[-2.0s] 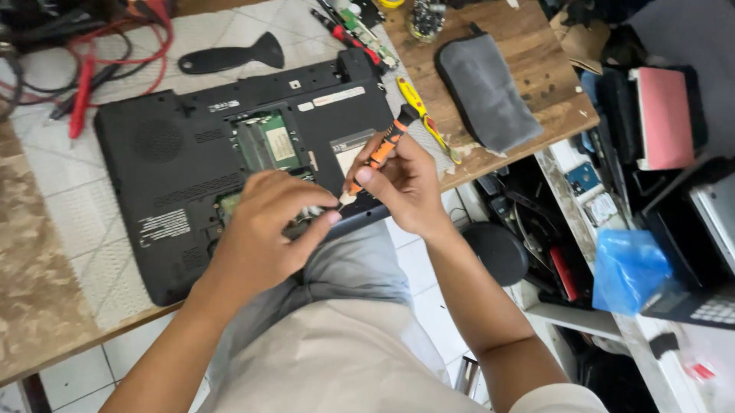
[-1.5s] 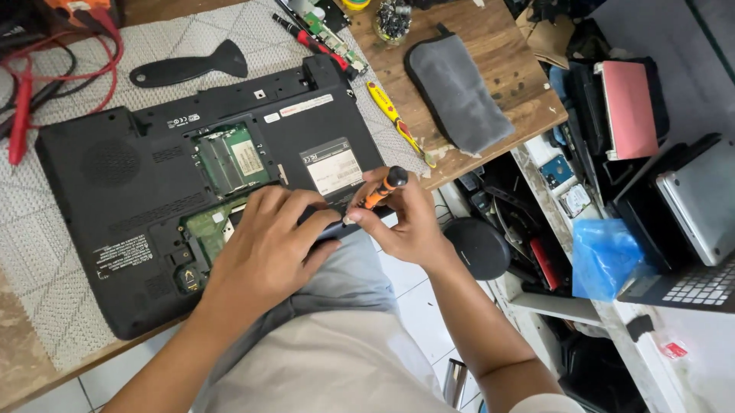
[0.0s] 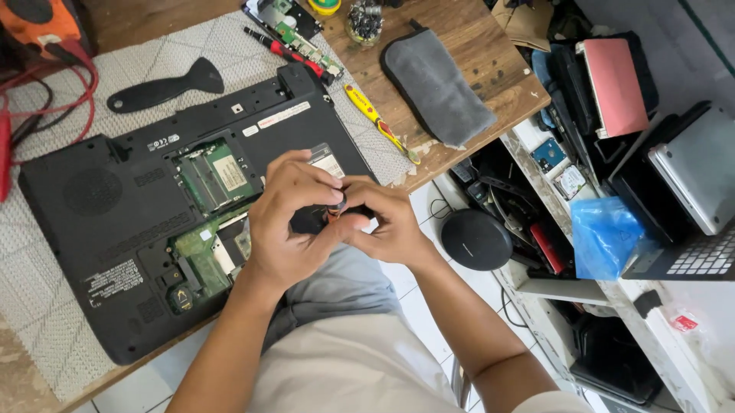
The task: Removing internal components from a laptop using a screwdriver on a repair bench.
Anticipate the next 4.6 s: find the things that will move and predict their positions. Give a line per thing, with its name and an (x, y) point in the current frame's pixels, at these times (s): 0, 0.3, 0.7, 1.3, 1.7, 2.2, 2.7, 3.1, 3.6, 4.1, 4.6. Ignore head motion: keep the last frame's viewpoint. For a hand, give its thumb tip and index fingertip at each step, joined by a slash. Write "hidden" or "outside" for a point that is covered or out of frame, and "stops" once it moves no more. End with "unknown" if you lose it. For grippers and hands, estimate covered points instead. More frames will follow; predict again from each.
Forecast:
orange and black precision screwdriver: (335, 208) (349, 198) (360, 197) (343, 179) (335, 186) (331, 186) (329, 187) (322, 193) (329, 191) stops
black laptop with open bottom panels: (201, 204) (201, 204) (207, 203) (201, 184) stops
left hand: (363, 217)/(341, 198) (344, 208)/(358, 190) (355, 204)/(372, 187) (335, 184)/(351, 164) (345, 194)/(347, 167) (338, 193)/(343, 172) (328, 193)/(337, 174) (347, 202)/(325, 176) (352, 207)/(336, 171) (334, 199)/(345, 170) (345, 200)/(348, 168)
right hand: (329, 235)/(336, 213) (335, 234)/(332, 208) (335, 221)/(334, 211) (328, 202)/(321, 194) (331, 203)/(316, 194) (330, 205)/(310, 190) (329, 204)/(309, 188) (326, 212)/(316, 196) (328, 215)/(317, 198) (321, 210)/(321, 203) (328, 204)/(324, 200)

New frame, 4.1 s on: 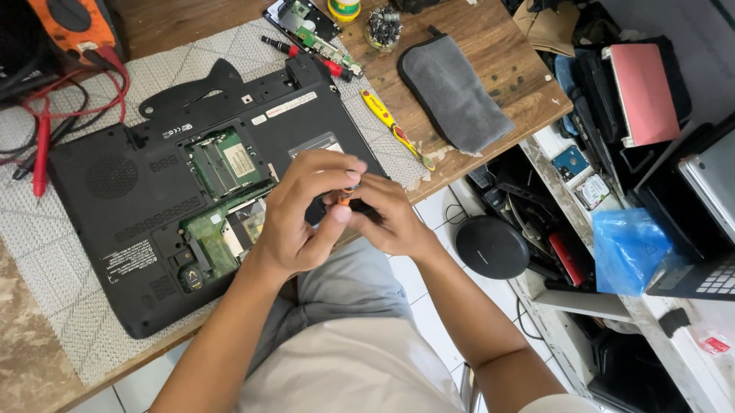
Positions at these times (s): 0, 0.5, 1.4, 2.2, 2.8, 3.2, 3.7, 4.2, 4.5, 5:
left hand: (345, 205)/(357, 176) (356, 205)/(359, 175) (369, 207)/(353, 177) (355, 194)/(365, 176) (343, 193)/(357, 177) (358, 202)/(349, 174) (355, 202)/(345, 174) (358, 207)/(344, 178) (348, 196)/(352, 181) (342, 190)/(352, 175)
right hand: (333, 214)/(333, 207) (340, 208)/(336, 204) (338, 207)/(338, 201) (334, 213)/(325, 209) (334, 211)/(330, 201) (346, 206)/(339, 201) (344, 207)/(343, 198) (341, 205)/(343, 200) (328, 222)/(334, 207) (337, 213)/(325, 195)

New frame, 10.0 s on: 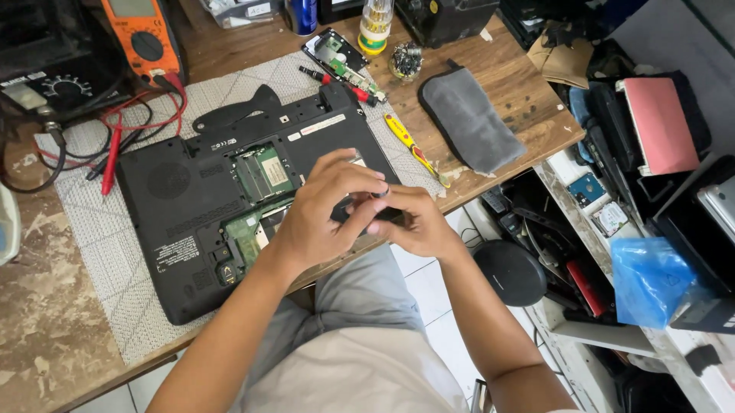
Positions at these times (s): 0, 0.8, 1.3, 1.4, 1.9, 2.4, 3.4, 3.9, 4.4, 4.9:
orange and black precision screwdriver: (376, 196) (370, 200) (372, 198) (378, 195) (374, 196) (371, 201) (365, 205) stops
right hand: (359, 227)/(356, 215) (369, 211)/(358, 208) (369, 213)/(356, 205) (364, 224)/(356, 203) (360, 227)/(358, 197) (359, 231)/(352, 206) (353, 231)/(358, 211) (355, 229)/(362, 210) stops

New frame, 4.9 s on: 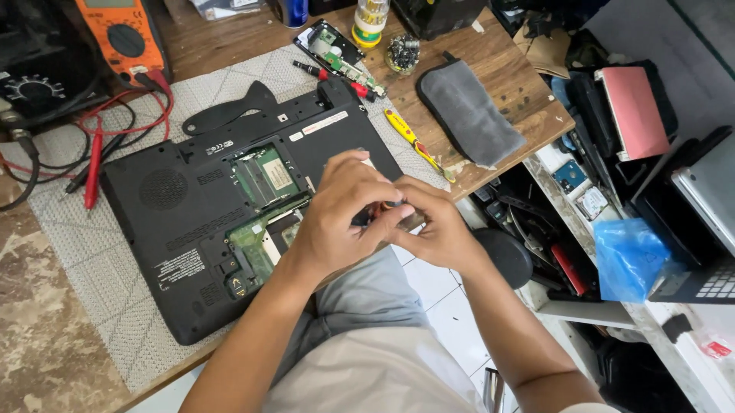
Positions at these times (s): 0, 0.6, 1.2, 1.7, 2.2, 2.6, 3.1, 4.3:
orange and black precision screwdriver: (382, 208) (386, 207) (384, 210) (386, 206) (387, 197) (385, 195) (388, 194) (384, 206)
left hand: (406, 206)/(401, 196) (407, 207)/(404, 197) (408, 212)/(403, 197) (413, 226)/(400, 192) (397, 202)/(397, 189) (397, 201)/(399, 188) (390, 205)/(399, 188) (405, 213)/(400, 190)
right hand: (373, 232)/(380, 210) (375, 228)/(382, 209) (375, 224)/(383, 209) (384, 217)/(384, 208) (376, 222)/(389, 210) (366, 227)/(378, 213) (368, 231)/(374, 214) (373, 216)/(380, 210)

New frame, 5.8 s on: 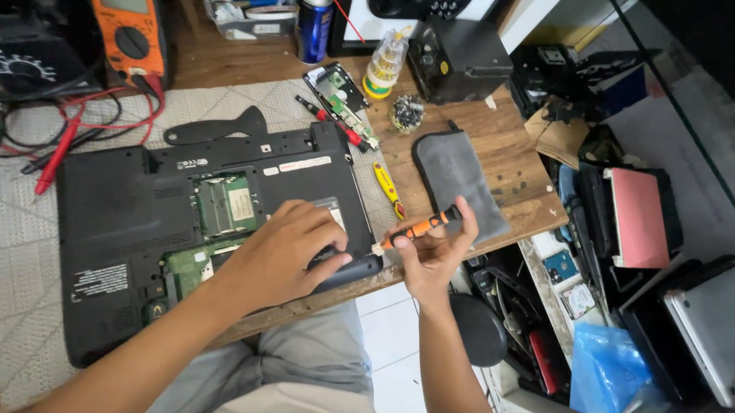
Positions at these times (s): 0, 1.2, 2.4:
orange and black precision screwdriver: (416, 231) (395, 245) (382, 248)
left hand: (343, 262)/(338, 254) (352, 253)/(351, 249) (361, 251)/(365, 234)
right hand: (396, 239)/(463, 198) (383, 265)/(411, 230) (366, 266)/(379, 222)

